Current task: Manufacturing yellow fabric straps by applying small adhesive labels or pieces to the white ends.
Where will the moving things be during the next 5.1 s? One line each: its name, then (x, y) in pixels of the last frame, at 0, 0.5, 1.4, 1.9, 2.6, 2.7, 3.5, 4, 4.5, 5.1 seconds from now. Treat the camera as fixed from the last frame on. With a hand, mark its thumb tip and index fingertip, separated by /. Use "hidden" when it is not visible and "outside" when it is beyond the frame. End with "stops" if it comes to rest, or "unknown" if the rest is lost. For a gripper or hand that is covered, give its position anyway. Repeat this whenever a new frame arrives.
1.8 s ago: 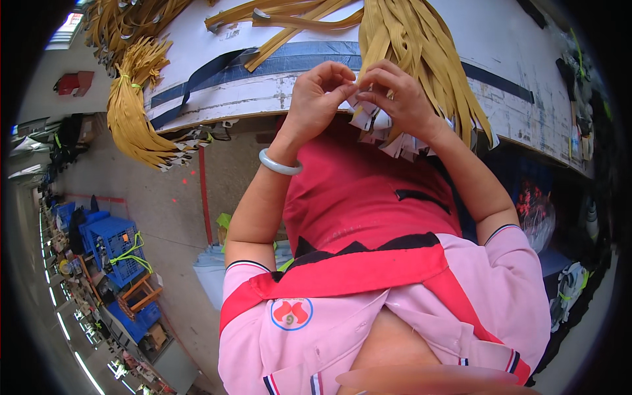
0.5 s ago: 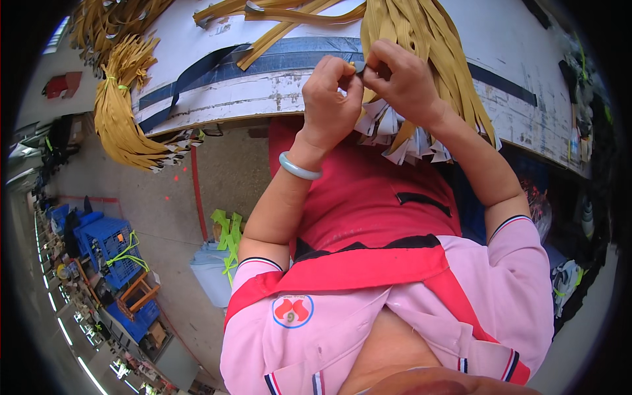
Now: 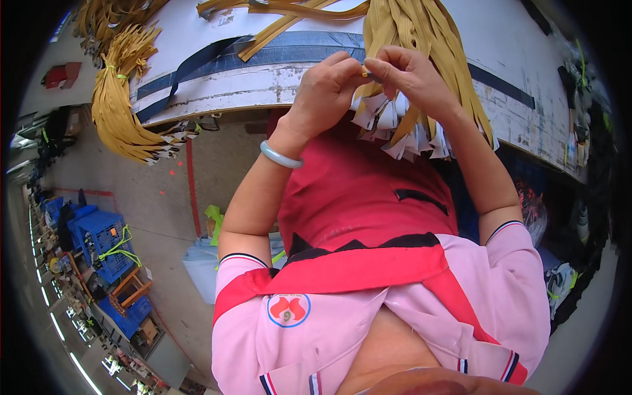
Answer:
yellow fabric strap with white end: hidden (385, 85) (393, 41) (392, 42) (392, 45) (392, 47) (378, 43) (385, 55) hidden hidden
left hand: (363, 80)/(360, 75) (276, 43)/(274, 35) (374, 84)/(375, 72) (364, 87)/(362, 78) (360, 87)/(360, 78) (361, 87)/(361, 78) (358, 85)/(359, 64) (360, 91)/(352, 92) (337, 96)/(340, 92) (371, 150)/(370, 145)
right hand: (369, 64)/(378, 78) (396, 67)/(405, 72) (384, 70)/(384, 72) (378, 78)/(376, 79) (374, 90)/(374, 85) (372, 94)/(374, 88) (370, 74)/(375, 73) (387, 75)/(390, 86) (412, 78)/(417, 77) (390, 149)/(390, 143)

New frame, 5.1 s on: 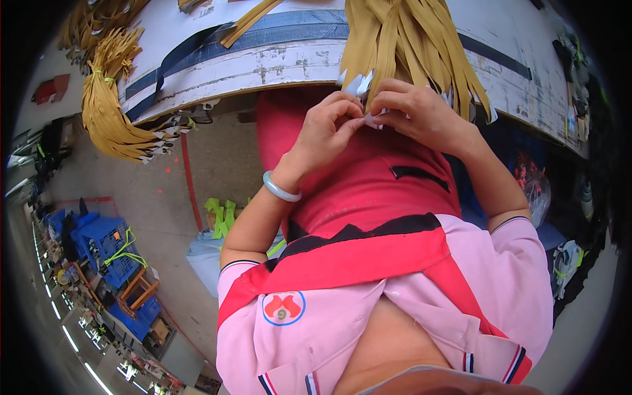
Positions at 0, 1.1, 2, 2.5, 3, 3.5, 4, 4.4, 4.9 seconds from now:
yellow fabric strap with white end: (383, 61) (369, 27) (359, 31) (360, 35) hidden hidden hidden hidden hidden
yellow fabric strap with white end: hidden hidden hidden hidden hidden (377, 25) (332, 43) (353, 56) (350, 60)
left hand: (361, 123)/(360, 118) (346, 88)/(349, 75) (337, 71)/(338, 64) (341, 84)/(327, 86) (287, 72)/(289, 69) (360, 87)/(365, 79) (319, 58)/(335, 59) (336, 97)/(344, 88) (329, 112)/(330, 100)
right hand: (381, 120)/(381, 114) (358, 89)/(366, 85) (353, 72)/(354, 70) (369, 74)/(373, 85) (400, 33)/(407, 29) (376, 45)/(381, 62) (407, 91)/(398, 67) (369, 107)/(365, 95) (352, 127)/(343, 110)

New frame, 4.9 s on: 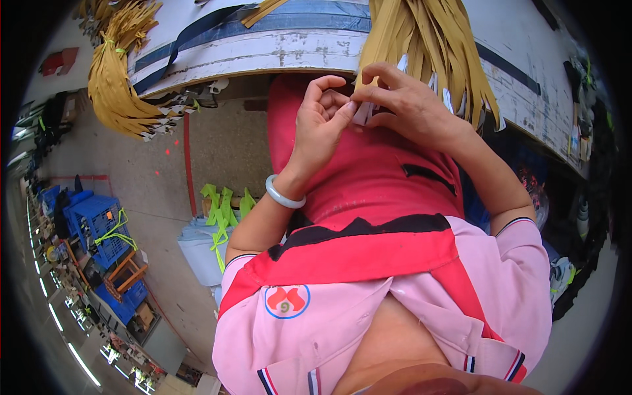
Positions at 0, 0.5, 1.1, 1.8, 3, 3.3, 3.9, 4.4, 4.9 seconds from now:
yellow fabric strap with white end: (375, 51) (388, 46) (384, 11) (381, 23) hidden hidden hidden hidden hidden
left hand: (349, 99)/(351, 87) (357, 109)/(358, 104) (343, 62)/(339, 47) (355, 85)/(355, 74) (208, 35)/(208, 32) (357, 94)/(354, 82) (365, 43)/(367, 32) (369, 45)/(368, 34) (370, 50)/(369, 46)
right hand: (370, 117)/(363, 98) (375, 111)/(377, 98) (362, 60)/(364, 59) (363, 79)/(367, 77) (438, 22)/(433, 36) (387, 55)/(394, 51) (377, 42)/(377, 41) (382, 36)/(380, 39) (379, 50)/(385, 49)

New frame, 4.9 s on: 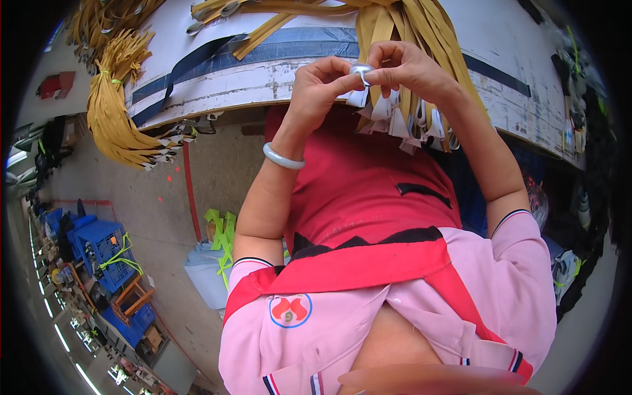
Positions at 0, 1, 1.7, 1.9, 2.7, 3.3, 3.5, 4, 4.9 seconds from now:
yellow fabric strap with white end: (381, 32) (364, 53) (336, 64) stops
yellow fabric strap with white end: hidden hidden hidden hidden (386, 67) (364, 53) (365, 48) (355, 43) (352, 52)
left hand: (358, 79)/(356, 74) (355, 84)/(356, 83) (375, 119)/(372, 108) (365, 111)/(367, 106) (371, 120)/(375, 114) (363, 94)/(361, 84) (357, 94)/(355, 86) (337, 75)/(337, 77) (343, 94)/(337, 94)
right hand: (366, 80)/(372, 77) (366, 73)/(374, 81) (374, 85)/(377, 80) (379, 101)/(377, 95) (405, 115)/(402, 106) (372, 88)/(369, 85) (368, 97)/(363, 91) (352, 77)/(357, 75) (361, 77)/(368, 90)

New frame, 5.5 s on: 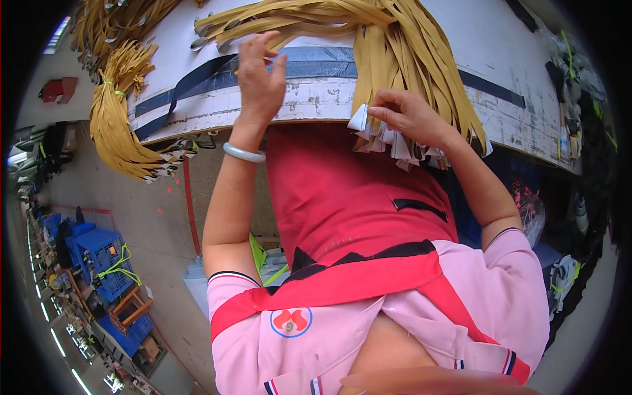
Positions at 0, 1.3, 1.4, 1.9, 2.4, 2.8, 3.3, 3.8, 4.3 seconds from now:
yellow fabric strap with white end: (367, 69) (373, 70) (369, 78) (368, 83) (366, 76) (369, 68) (366, 67) (297, 52) hidden
left hand: (285, 56)/(278, 35) (369, 107)/(378, 96) (361, 111)/(370, 103) (340, 127)/(351, 116) (354, 135)/(353, 123) (356, 128)/(353, 118) (342, 114)/(347, 104) (247, 75)/(251, 78) (358, 120)/(359, 115)
right hand: (371, 110)/(378, 115) (416, 93)/(414, 93) (407, 99)/(407, 96) (367, 148)/(364, 141) (368, 132)/(371, 124) (369, 128)/(375, 119) (360, 103)/(357, 102) (399, 73)/(397, 85) (393, 106)/(402, 99)

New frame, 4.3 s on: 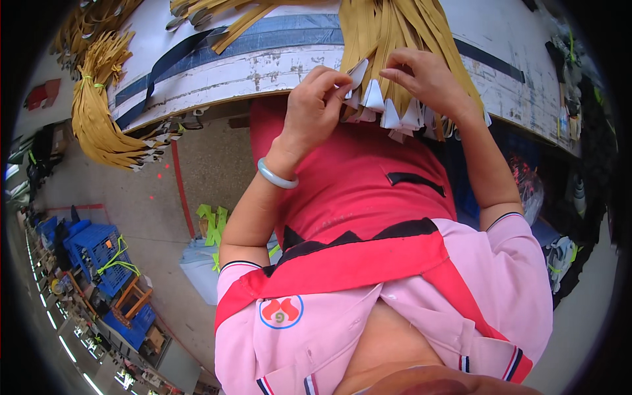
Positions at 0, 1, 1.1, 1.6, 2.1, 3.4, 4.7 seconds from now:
yellow fabric strap with white end: (375, 45) (389, 25) (387, 25) (387, 12) (367, 17) (358, 37) hidden
left hand: (346, 88)/(348, 83) (373, 78)/(374, 72) (371, 77)/(372, 71) (363, 60)/(364, 48) (318, 48)/(316, 39) (340, 66)/(347, 67) (313, 57)/(317, 43)
right hand: (385, 73)/(394, 66) (385, 67)/(383, 59) (379, 73)/(378, 66) (374, 54)/(376, 51) (378, 39)/(384, 37) (379, 58)/(384, 72) (353, 77)/(350, 63)

